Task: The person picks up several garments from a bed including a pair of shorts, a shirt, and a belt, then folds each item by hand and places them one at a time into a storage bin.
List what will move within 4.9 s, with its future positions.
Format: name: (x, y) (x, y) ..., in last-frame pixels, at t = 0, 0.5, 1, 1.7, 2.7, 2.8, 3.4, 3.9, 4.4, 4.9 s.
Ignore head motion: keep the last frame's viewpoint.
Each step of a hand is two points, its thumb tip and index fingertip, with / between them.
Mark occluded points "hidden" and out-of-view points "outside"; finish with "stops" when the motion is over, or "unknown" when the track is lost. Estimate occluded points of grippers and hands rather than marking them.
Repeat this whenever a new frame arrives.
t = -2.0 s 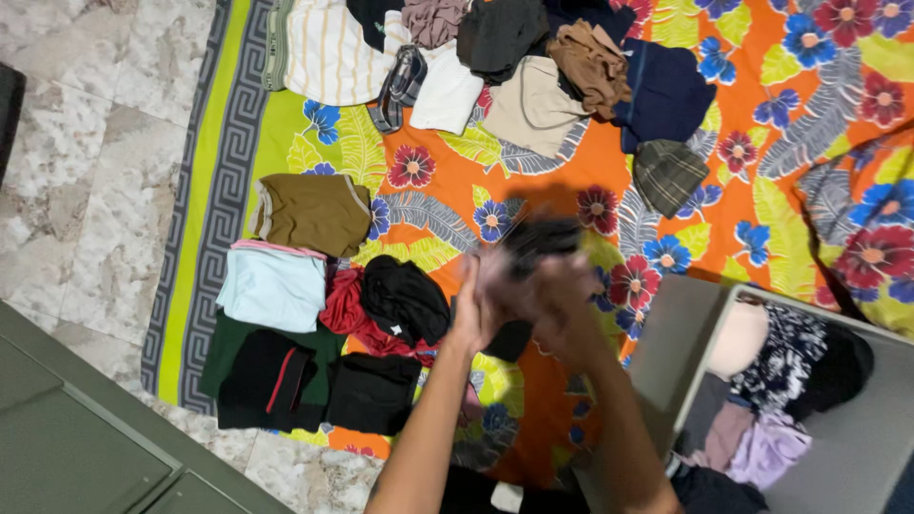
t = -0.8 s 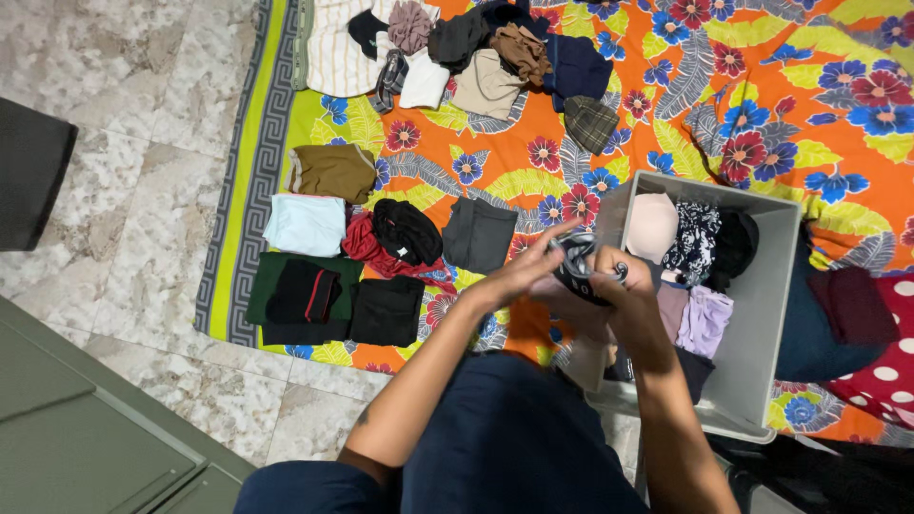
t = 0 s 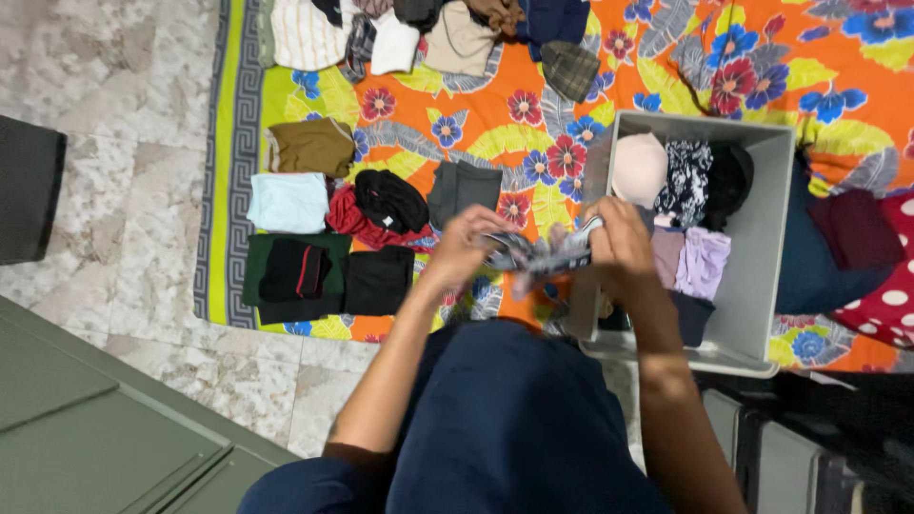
pink boxer briefs with black waistband: (540, 261) (516, 243) (468, 275) (490, 352) (498, 278) (498, 272) (503, 280) (524, 268) (534, 267) (504, 275)
left hand: (496, 248)/(506, 223) (454, 217)/(464, 205) (432, 241)/(428, 227) (382, 356)/(388, 349) (431, 305)/(408, 301) (428, 307)/(415, 303) (486, 331)/(485, 311) (587, 344)/(584, 314) (587, 318)/(583, 305) (495, 327)/(480, 321)
right hand: (595, 232)/(594, 229) (585, 233)/(580, 219) (537, 278)/(544, 256) (591, 345)/(589, 338) (461, 262)/(460, 244) (420, 256)/(431, 229) (492, 233)/(494, 217) (578, 216)/(592, 204) (583, 218)/(594, 217) (491, 224)/(495, 219)

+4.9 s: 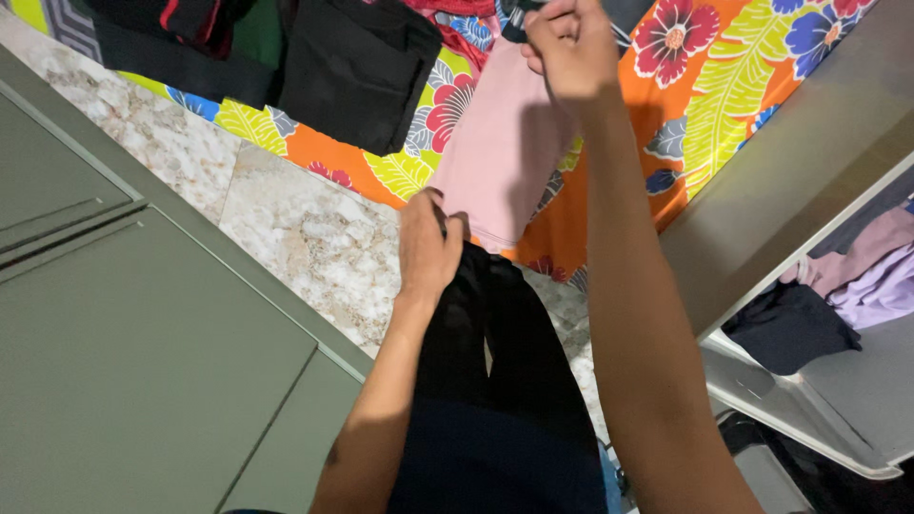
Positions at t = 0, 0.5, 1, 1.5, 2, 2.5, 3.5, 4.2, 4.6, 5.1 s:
pink boxer briefs with black waistband: (511, 131) (503, 130) (474, 185) (491, 159) (501, 145) (475, 122) outside stops
left hand: (458, 213)/(440, 193) (447, 190)/(430, 189) (421, 246)/(400, 218) (439, 139)/(459, 148) (475, 157)/(446, 122) (489, 194)/(480, 150) (379, 120)/(363, 82) outside outside outside
right hand: (536, 15)/(550, 8) (501, 214)/(511, 204) (481, 261)/(497, 246) (563, 164)/(534, 157) (531, 156)/(547, 142) (460, 155)/(478, 130) (502, 126)/(506, 119) outside outside outside

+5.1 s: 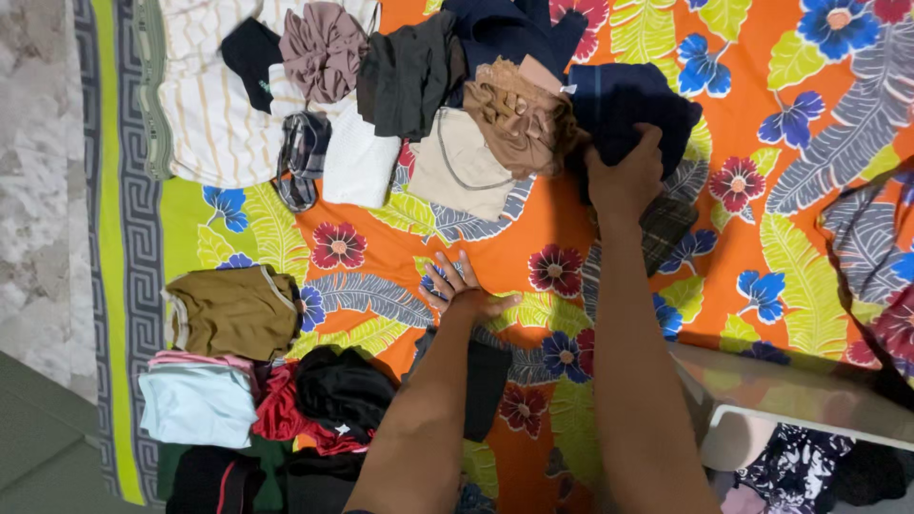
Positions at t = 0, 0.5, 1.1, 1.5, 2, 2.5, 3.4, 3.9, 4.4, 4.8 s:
navy cap with blue stripe: (636, 111) (857, 141) (721, 139) (721, 139) (721, 139) (721, 139) (721, 139) (721, 139) hidden hidden
brown ruffled fabric cap: (520, 114) (520, 114) (520, 114) (397, 212) (381, 248) stops
beige briefs with black waistband: (460, 166) (460, 166) (460, 166) (433, 163) (414, 182) (398, 175) (473, 222) stops
dark gray garment: (407, 76) (407, 76) (407, 76) (407, 76) (407, 76) (407, 76) (408, 82) (673, 12) (716, 132) (719, 134)
large navy garment: (511, 31) (511, 31) (511, 31) (511, 31) (511, 31) (511, 31) (480, 50) (582, 80) (614, 80) (614, 80)
left hand: (522, 302)/(459, 252) (523, 302)/(459, 253) (519, 303)/(455, 256) (519, 300)/(464, 254) (517, 301)/(457, 252) (500, 295)/(452, 244) (512, 299)/(448, 262) (514, 297)/(449, 266) (515, 298)/(457, 275) (511, 298)/(465, 285)
right hand: (589, 151)/(640, 126) (839, 187)/(804, 170) (530, 179)/(547, 109) (433, 248)/(408, 222) (487, 177)/(491, 126) (401, 189)/(418, 162) (426, 128)/(413, 77) (691, 99)/(698, 81) (690, 193)/(703, 184) (476, 107)/(479, 54)

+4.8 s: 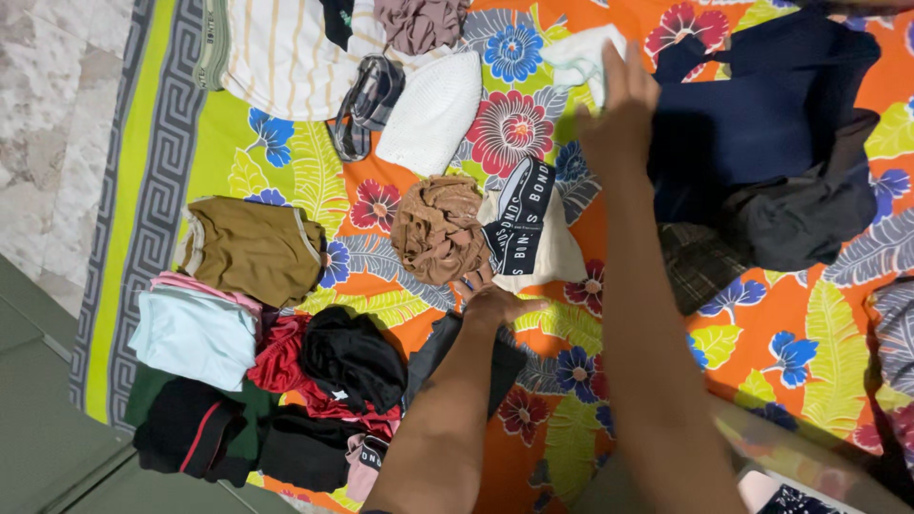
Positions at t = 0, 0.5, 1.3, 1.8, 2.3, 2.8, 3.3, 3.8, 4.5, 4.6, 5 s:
white socks: (586, 59) (580, 174) outside outside outside outside outside outside outside outside outside
left hand: (548, 308)/(499, 281) (552, 313)/(524, 269) outside outside outside outside outside outside outside outside outside
right hand: (582, 110)/(608, 54) (621, 192)/(617, 179) outside outside outside outside outside outside outside outside outside

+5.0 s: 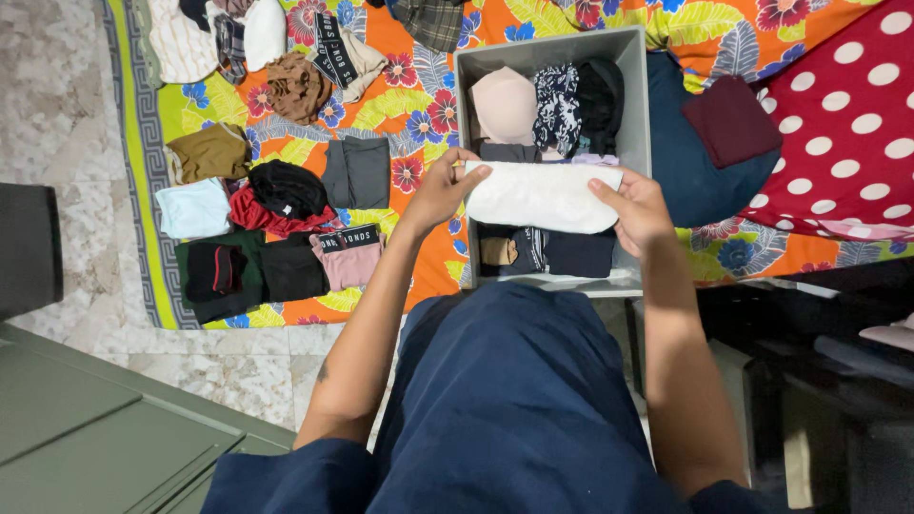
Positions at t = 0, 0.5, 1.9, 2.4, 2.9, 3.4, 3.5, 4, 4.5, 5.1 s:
brown ruffled fabric cap: (297, 87) (297, 87) (297, 87) (297, 87) (297, 87) (297, 87) (297, 87) (297, 87) (266, 76) (300, 111)
white socks: (543, 196) (537, 197) (584, 294) (564, 262) (547, 173) (522, 165) (510, 160) (523, 146) stops
left hand: (484, 169)/(480, 165) (493, 195)/(469, 147) (573, 295)/(552, 281) (552, 278)/(551, 256) (530, 183)/(525, 153) (524, 164)/(508, 129) (510, 155)/(499, 119) (315, 163)/(304, 150) (281, 173)/(274, 164) (304, 115)/(317, 110)
right hand: (593, 185)/(587, 171) (590, 176)/(578, 172) (607, 279)/(606, 270) (584, 255)/(580, 240) (558, 171)/(556, 149) (526, 151)/(527, 132) (516, 137)/(516, 121) (317, 131)/(313, 127) (278, 118)/(278, 111) (294, 118)/(280, 106)

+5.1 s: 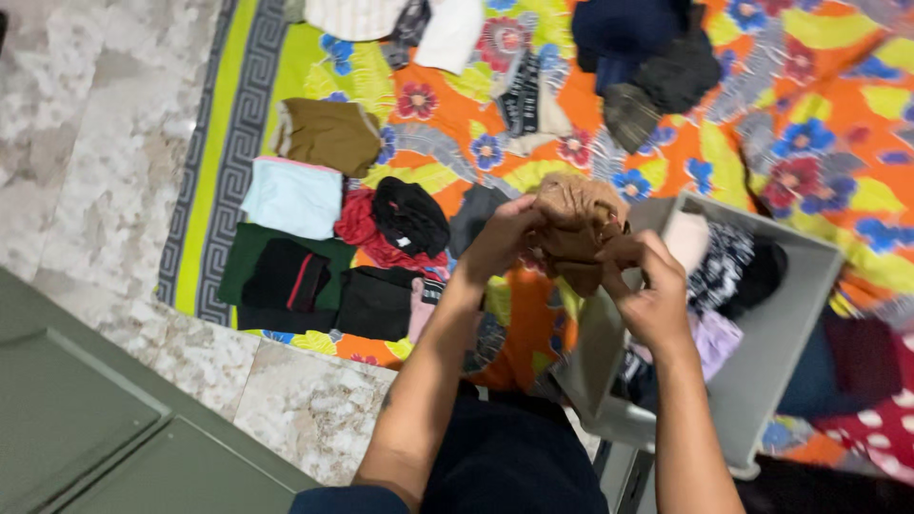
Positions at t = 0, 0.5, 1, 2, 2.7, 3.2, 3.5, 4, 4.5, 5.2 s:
brown ruffled fabric cap: (577, 228) (634, 286) (696, 306) (669, 246) (661, 231) (685, 268) (678, 293) (684, 312) (645, 301) (579, 277)
left hand: (547, 211)/(560, 209) (672, 321)/(665, 310) (708, 376)/(720, 396) (769, 418)/(777, 366) (719, 399)/(717, 319) (730, 424)/(734, 360) (750, 417)/(754, 386) (777, 446)/(787, 427) (813, 457)/(780, 414) (782, 473)/(757, 441)
right hand: (609, 267)/(608, 253) (754, 376)/(760, 362) outside (739, 395)/(790, 367) (844, 415)/(853, 387) (844, 459)/(890, 411) (841, 464)/(862, 437) (846, 466)/(860, 453) (774, 413)/(792, 405) (602, 341)/(626, 300)

